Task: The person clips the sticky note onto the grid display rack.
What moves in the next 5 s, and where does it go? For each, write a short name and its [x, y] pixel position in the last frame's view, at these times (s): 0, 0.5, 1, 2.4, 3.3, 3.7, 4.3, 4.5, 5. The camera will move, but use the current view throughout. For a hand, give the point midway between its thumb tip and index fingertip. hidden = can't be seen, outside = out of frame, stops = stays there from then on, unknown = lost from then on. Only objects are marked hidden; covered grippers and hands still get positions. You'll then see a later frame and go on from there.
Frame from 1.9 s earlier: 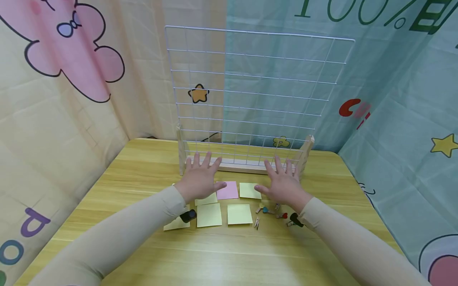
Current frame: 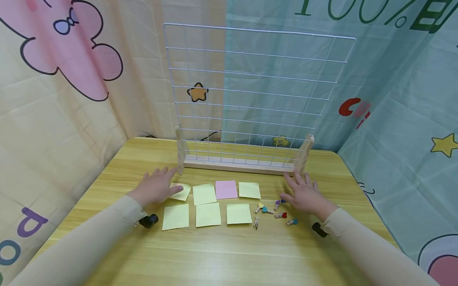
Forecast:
yellow sticky note: [182, 192] [182, 192] [182, 192] [179, 189] [182, 187] [181, 188] [175, 193] [173, 192] [174, 186]
left hand: [177, 179] [172, 183] [171, 190] [172, 190] [173, 178] [173, 178] [172, 182] [171, 178] [171, 171]
right hand: [282, 185] [284, 189] [284, 191] [283, 198] [281, 200] [282, 201] [284, 202] [284, 200] [281, 194]

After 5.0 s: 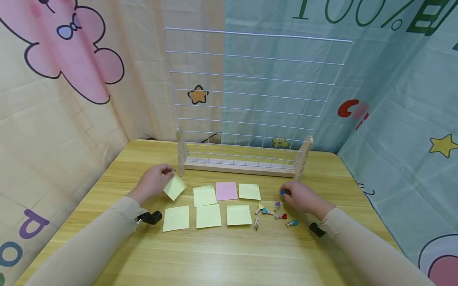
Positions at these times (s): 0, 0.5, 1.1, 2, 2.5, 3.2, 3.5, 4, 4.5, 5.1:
yellow sticky note: [175, 187] [182, 174] [191, 160] [203, 137] [209, 131] [212, 130] stops
wooden clip with blue heart: [283, 193] [277, 186] [265, 173] [253, 151] [243, 137] [229, 126] [226, 124] [221, 121] [218, 119] [217, 119]
left hand: [171, 173] [175, 165] [182, 153] [193, 130] [198, 121] [202, 121] stops
right hand: [281, 195] [275, 186] [264, 173] [253, 150] [243, 138] [228, 126] [224, 124] [219, 119] [217, 118] [216, 117]

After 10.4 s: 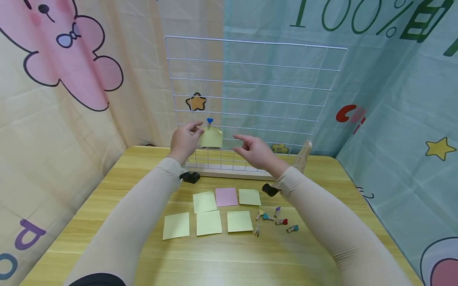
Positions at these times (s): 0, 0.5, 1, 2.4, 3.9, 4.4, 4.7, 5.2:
left hand: [201, 126] [199, 127] [193, 141] [186, 178] [180, 206] [180, 212] [180, 217] [177, 222]
right hand: [231, 143] [254, 161] [268, 172] [278, 187] [281, 204] [281, 211] [281, 213] [282, 218]

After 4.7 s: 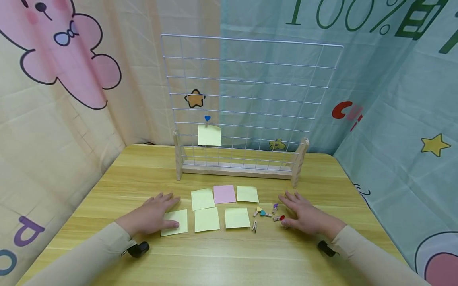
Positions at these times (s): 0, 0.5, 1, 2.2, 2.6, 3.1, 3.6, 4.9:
left hand: [178, 214] [175, 219] [174, 222] [173, 225] [172, 225] [168, 229] [169, 227] [169, 220]
right hand: [279, 210] [279, 215] [280, 219] [286, 223] stops

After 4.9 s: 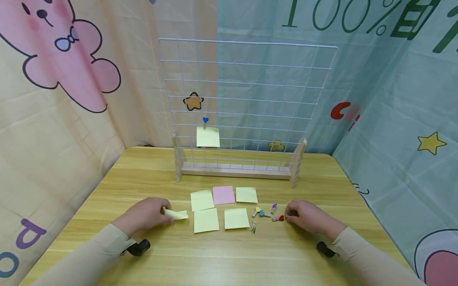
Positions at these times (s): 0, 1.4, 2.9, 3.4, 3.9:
wooden clip with teal decoration: [288, 215] [285, 211] [281, 207] [277, 206] [274, 202]
left hand: [169, 220] [171, 215] [172, 198] [174, 197] [177, 195]
right hand: [286, 221] [281, 215] [280, 211] [277, 211] [275, 205]

